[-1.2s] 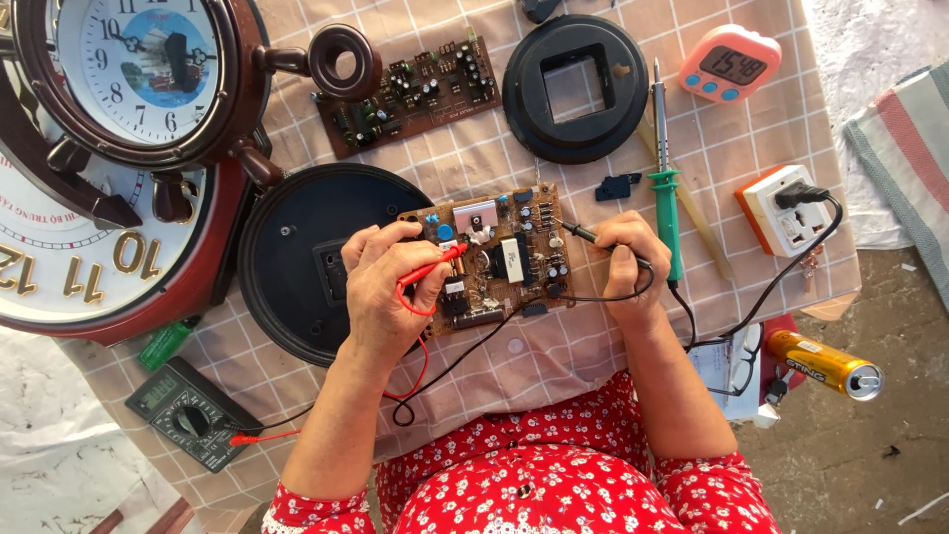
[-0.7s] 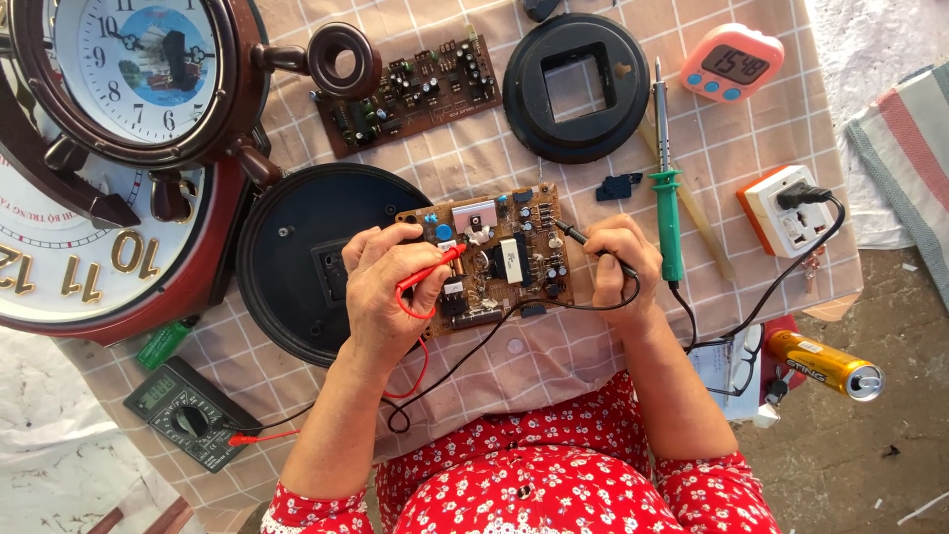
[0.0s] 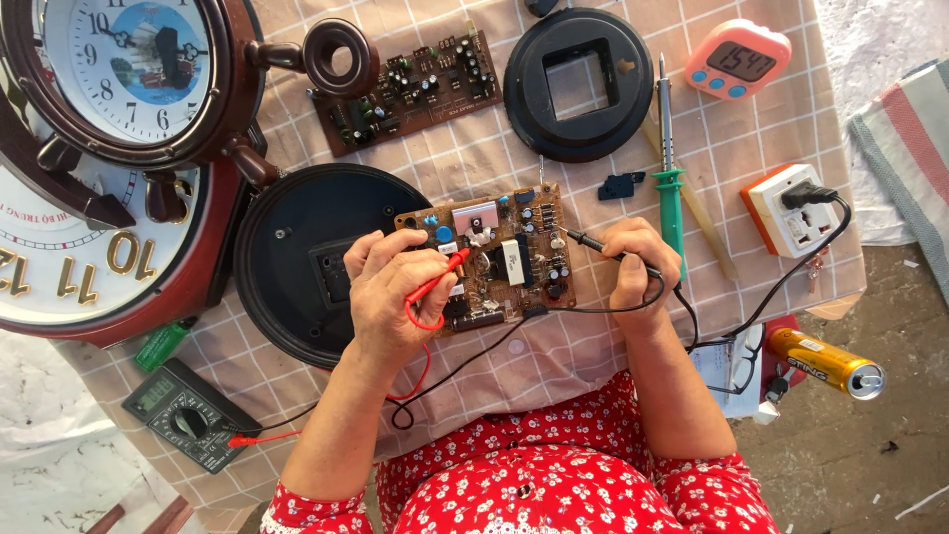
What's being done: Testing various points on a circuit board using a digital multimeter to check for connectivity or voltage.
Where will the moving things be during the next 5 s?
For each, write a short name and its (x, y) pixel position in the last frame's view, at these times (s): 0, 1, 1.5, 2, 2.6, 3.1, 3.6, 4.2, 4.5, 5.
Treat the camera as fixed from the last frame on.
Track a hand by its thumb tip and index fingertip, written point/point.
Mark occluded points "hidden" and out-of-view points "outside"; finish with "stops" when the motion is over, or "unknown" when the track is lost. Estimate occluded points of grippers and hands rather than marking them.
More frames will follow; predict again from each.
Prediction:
red multimeter probe: (442, 273) (440, 268) (446, 280) (454, 280) (453, 277) (452, 278) (448, 282) (442, 293) (448, 291) (450, 291)
black multimeter probe: (601, 246) (604, 250) (607, 257) (608, 259) (600, 259) (600, 258) (603, 265) (593, 277) stops
left hand: (456, 278)/(448, 271) (453, 271)/(444, 268) (457, 285)/(449, 283) (469, 285)/(461, 278) (468, 282)/(458, 276) (468, 281)/(458, 276) (459, 286)/(451, 284) (460, 297)/(450, 291) (464, 296)/(456, 288) (467, 298)/(458, 288)
right hand: (633, 257)/(608, 258) (637, 250)/(608, 258) (643, 258)/(616, 264) (642, 255)/(617, 266) (636, 249)/(610, 264) (639, 246)/(611, 262) (635, 261)/(609, 268) (630, 288)/(604, 286) stops

